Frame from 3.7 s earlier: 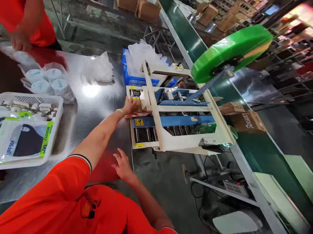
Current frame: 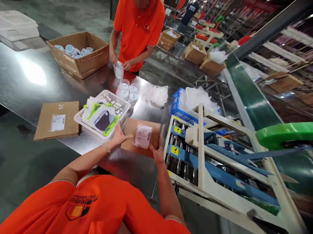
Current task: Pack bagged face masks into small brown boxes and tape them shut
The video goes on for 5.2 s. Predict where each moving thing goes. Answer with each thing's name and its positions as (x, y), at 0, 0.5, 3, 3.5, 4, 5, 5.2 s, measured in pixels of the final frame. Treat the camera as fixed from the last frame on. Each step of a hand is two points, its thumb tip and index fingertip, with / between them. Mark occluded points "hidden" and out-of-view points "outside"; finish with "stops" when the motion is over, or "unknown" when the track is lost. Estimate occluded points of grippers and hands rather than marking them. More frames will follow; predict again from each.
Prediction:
small brown box: (142, 136) (136, 134) (137, 134) (131, 138) (132, 138) (136, 140) (137, 142)
bagged black face mask: (103, 120) (103, 120) (103, 120) (103, 121) (99, 110) (134, 138) (135, 140)
left hand: (132, 136)/(125, 121) (124, 147)/(133, 131) (135, 145)/(133, 138) (137, 147)/(135, 133) unknown
right hand: (144, 143)/(148, 136) (134, 105)/(133, 101) (133, 115)/(132, 116) (109, 117)/(103, 112) (105, 107)/(105, 107) (136, 139)/(136, 136) (144, 142)/(145, 143)

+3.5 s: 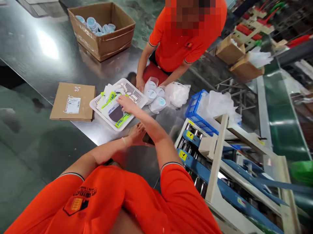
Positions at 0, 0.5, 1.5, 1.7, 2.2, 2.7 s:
small brown box: (147, 137) (149, 139) (154, 142) (153, 143) (157, 144) (189, 141)
bagged black face mask: (117, 112) (116, 100) (146, 136) (147, 138) hidden hidden
right hand: (125, 109)/(119, 104) (124, 99)/(123, 99) (149, 138)/(150, 135) (157, 142)/(157, 144) (146, 146)/(153, 130) (152, 159)/(158, 150)

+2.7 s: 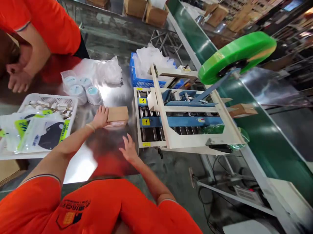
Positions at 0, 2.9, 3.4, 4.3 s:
small brown box: (116, 117) (238, 116) stops
small brown box: hidden (114, 135) (108, 136) (102, 135)
left hand: (111, 125)/(109, 110) (105, 144)/(100, 141) (108, 134)/(98, 127) (88, 150)/(89, 131)
right hand: (119, 150)/(120, 137) (106, 144)/(107, 145) (109, 154)/(109, 131) (84, 102)/(87, 94)

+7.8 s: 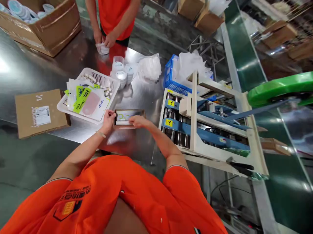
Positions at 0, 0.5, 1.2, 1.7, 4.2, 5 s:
small brown box: (129, 119) (130, 119) (128, 121) (157, 107) (287, 149) (287, 149)
small brown box: (41, 113) (41, 113) (41, 113) hidden (136, 126) (147, 131)
left hand: (115, 114)/(113, 113) (129, 126)/(127, 124) (127, 123)/(122, 112) (159, 110)/(153, 98) (129, 118)/(121, 122) (145, 130)/(142, 127)

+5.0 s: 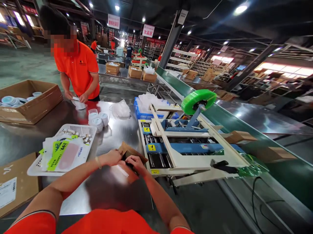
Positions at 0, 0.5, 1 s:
small brown box: (128, 162) (125, 162) (109, 156)
left hand: (126, 163)/(123, 161) (130, 155)/(124, 146) (103, 166)/(100, 148)
right hand: (126, 158)/(126, 163) (126, 175)/(128, 153) (104, 176)/(103, 177)

